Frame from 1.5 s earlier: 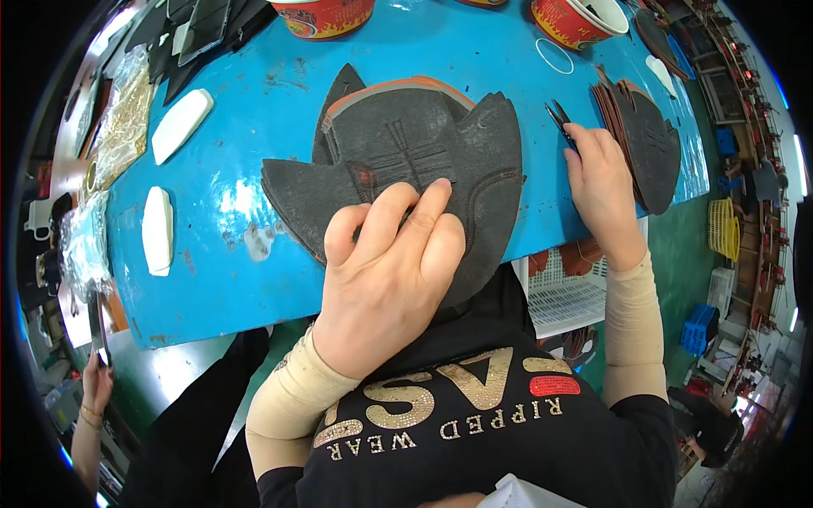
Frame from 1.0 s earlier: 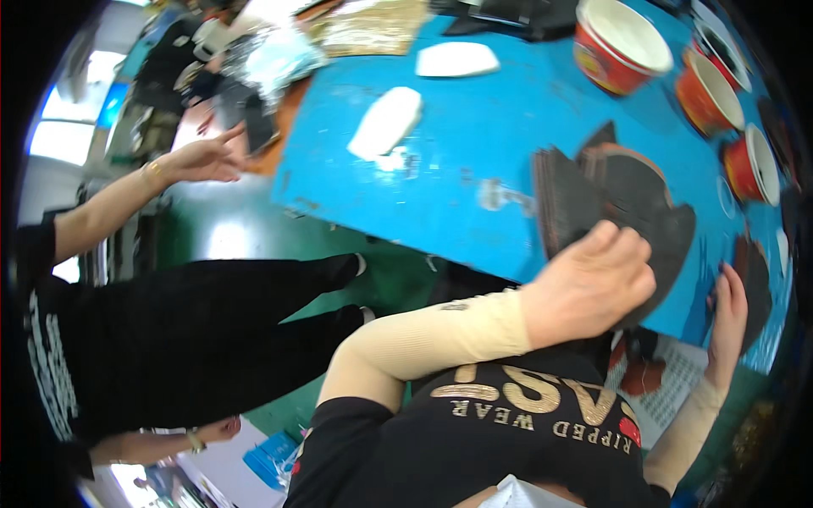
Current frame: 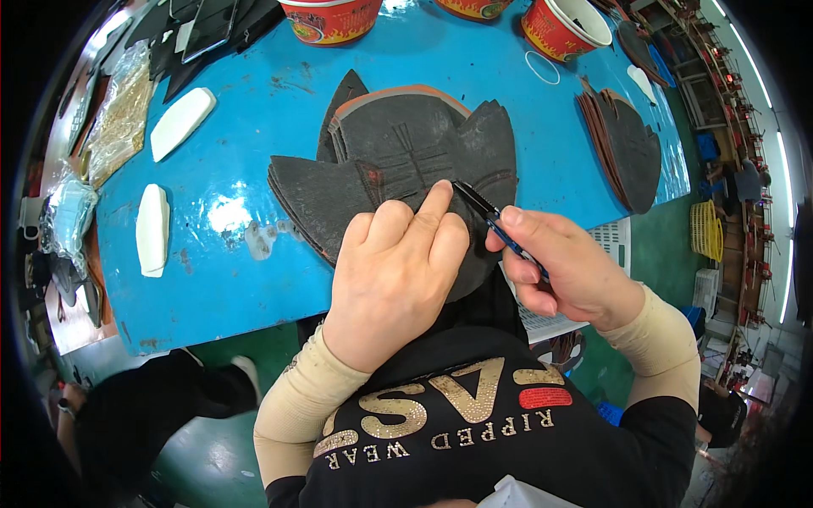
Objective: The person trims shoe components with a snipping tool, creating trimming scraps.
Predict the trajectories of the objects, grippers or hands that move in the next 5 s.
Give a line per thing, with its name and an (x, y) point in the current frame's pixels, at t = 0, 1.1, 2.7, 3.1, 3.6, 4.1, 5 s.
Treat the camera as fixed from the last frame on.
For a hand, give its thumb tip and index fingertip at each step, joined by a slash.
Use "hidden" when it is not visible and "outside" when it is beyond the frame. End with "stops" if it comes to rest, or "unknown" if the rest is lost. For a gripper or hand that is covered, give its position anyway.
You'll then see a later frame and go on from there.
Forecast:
blue-handled thread snips: (498, 227) (532, 195) (581, 149) stops
left hand: (432, 242)/(438, 231) (428, 246)/(436, 230) (401, 274)/(418, 262) (415, 253)/(428, 235) (388, 261)/(403, 250) (375, 262)/(379, 246) (392, 223)/(390, 173)
right hand: (506, 203)/(492, 253) (541, 186)/(518, 220) (502, 199)/(486, 171) (468, 212)/(461, 184) (538, 165)/(522, 136) (562, 282)/(556, 261) (448, 206)/(450, 182)

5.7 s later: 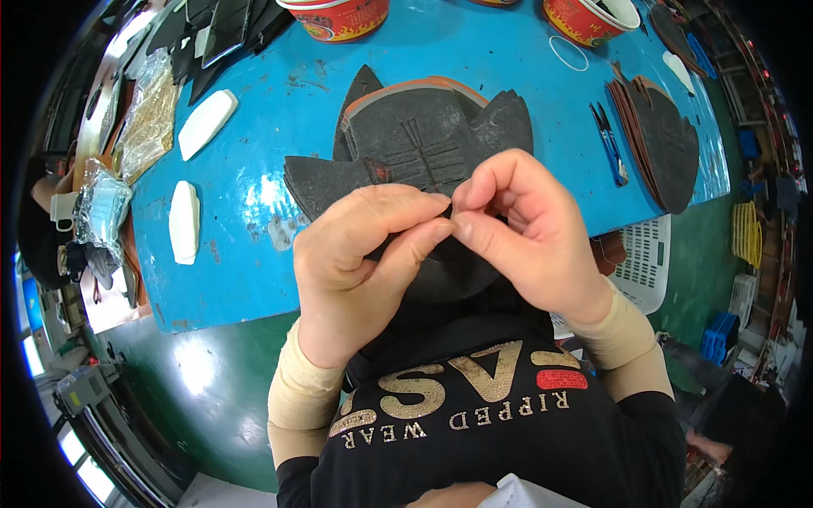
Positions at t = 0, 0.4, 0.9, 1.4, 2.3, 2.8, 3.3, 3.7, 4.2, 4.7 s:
left hand: (433, 227)/(434, 205) (419, 203)/(425, 184) (445, 180)/(448, 172) (416, 168)/(423, 159) (402, 248)/(422, 203) (423, 228)/(433, 187) (427, 213)/(431, 201) (415, 227)/(426, 187) (362, 256)/(378, 208) (383, 242)/(395, 199)
right hand: (454, 220)/(470, 197) (501, 198)/(520, 169) (490, 175)/(510, 150) (487, 173)/(509, 150) (474, 176)/(487, 162) (485, 177)/(483, 166) (487, 208)/(476, 177) (513, 197)/(491, 172) (492, 196)/(469, 176) (459, 211)/(441, 193)

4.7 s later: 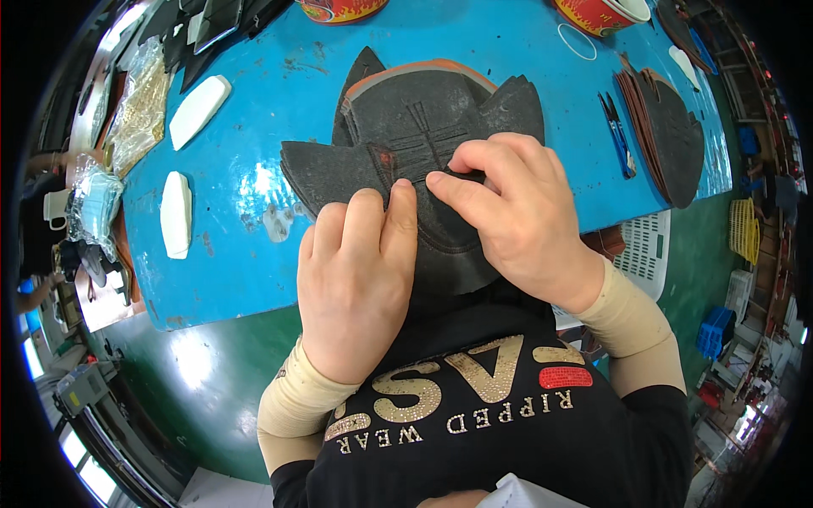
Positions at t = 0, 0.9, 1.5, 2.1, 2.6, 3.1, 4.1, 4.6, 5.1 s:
small black bundle of thin strips: hidden hidden hidden hidden (225, 381) (282, 353) (437, 272) hidden hidden
left hand: (386, 231)/(399, 186) (429, 217)/(439, 173) (401, 243)/(406, 216) (272, 345)/(269, 336) (230, 393)/(196, 359) (420, 290)/(406, 266) (440, 282)/(447, 253) (426, 282)/(430, 258) (401, 270)/(406, 232)
right hand: (466, 199)/(448, 180) (491, 192)/(481, 166) (509, 209)/(523, 188) (326, 336)/(314, 325) (302, 353)/(295, 347) (437, 285)/(433, 266) (461, 275)/(477, 265) (463, 270)/(484, 255) (474, 191)/(470, 170)

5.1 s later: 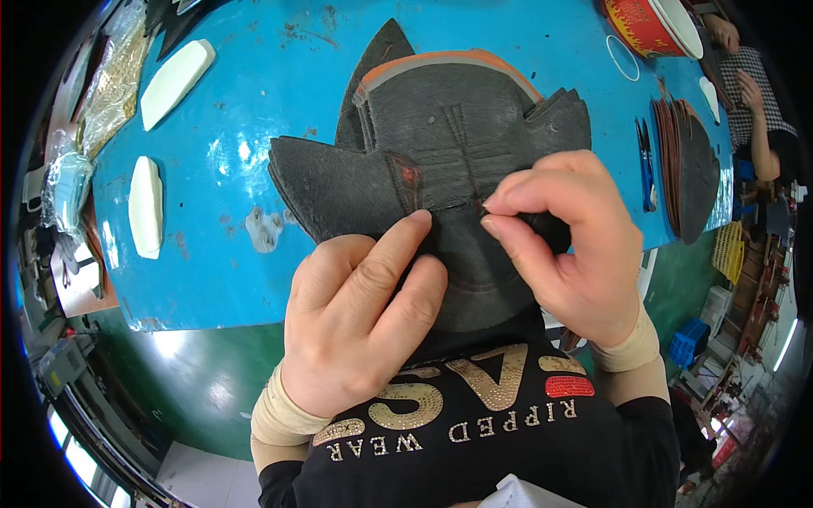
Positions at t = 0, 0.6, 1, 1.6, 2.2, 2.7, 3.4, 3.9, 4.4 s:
left hand: (408, 294)/(421, 260) (412, 286)/(425, 265) (407, 284)/(424, 264) (413, 285)/(429, 268) (414, 280)/(429, 267) (410, 273)/(423, 259) (420, 265)/(443, 246) (463, 325)/(468, 315) (450, 322)/(466, 303)
right hand: (502, 217)/(510, 202) (491, 210)/(500, 209) (503, 193)/(523, 192) (481, 200)/(488, 203) (530, 213)/(489, 191) (526, 216)/(492, 198) (533, 208)/(504, 185) (483, 327)/(501, 330) (478, 316)/(496, 328)

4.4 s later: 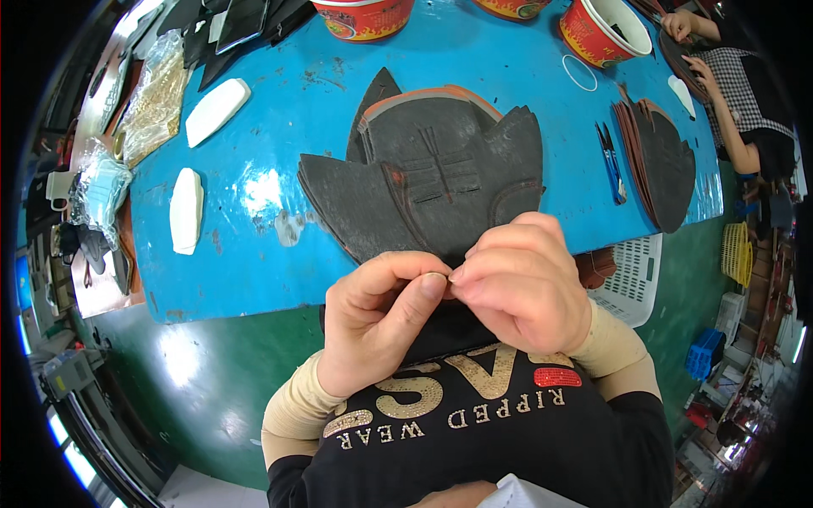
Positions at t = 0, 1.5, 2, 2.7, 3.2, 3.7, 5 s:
square black pad of thin strips: hidden hidden hidden (449, 80) (406, 278) (410, 312) hidden
left hand: (435, 290)/(447, 273) (257, 198)/(256, 184) (274, 191)/(270, 160) (363, 240)/(289, 135) (423, 294)/(412, 248) (428, 307)/(427, 289) (424, 265)/(440, 249)
right hand: (461, 288)/(469, 285) outside outside (498, 77)/(461, 48) (437, 278)/(446, 253) (449, 301)/(465, 253) (499, 186)/(481, 170)

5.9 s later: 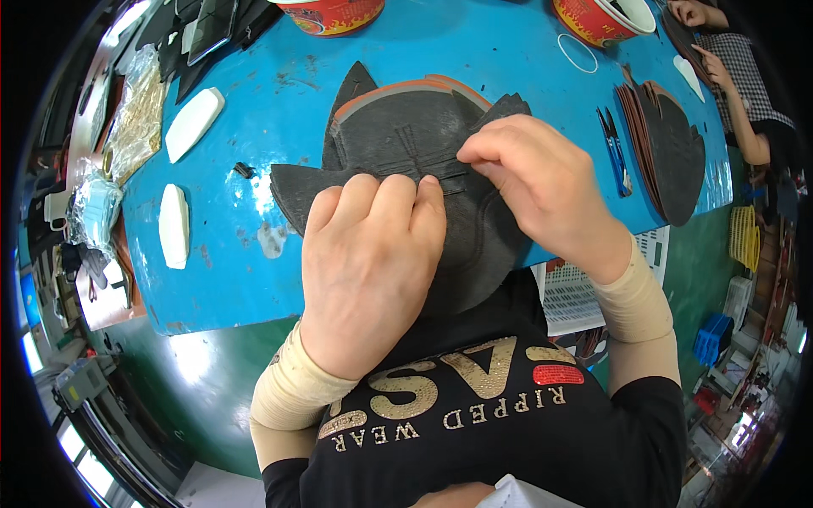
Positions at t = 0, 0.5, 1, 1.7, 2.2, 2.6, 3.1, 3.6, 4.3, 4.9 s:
blue-handled thread snips: (615, 150) (615, 150) (609, 130) (589, 189) (512, 207) (500, 200) (480, 191) (480, 196) (542, 168) (475, 143)
left hand: (407, 224)/(432, 185) (411, 220)/(428, 184) (427, 201)/(444, 175) (421, 204)/(443, 172) (426, 204)/(451, 175) (427, 206)/(450, 173) (425, 207)/(451, 172) (421, 207)/(448, 173) (420, 208)/(448, 171) (412, 207)/(443, 169)
right hand: (489, 172)/(474, 159) (577, 142)/(582, 111) (609, 142)/(618, 116) (604, 158)/(581, 149) (508, 185)/(496, 212) (502, 190)/(491, 215) (488, 195)/(490, 220) (482, 188)/(484, 211) (519, 179)/(522, 173) (468, 151)/(485, 108)

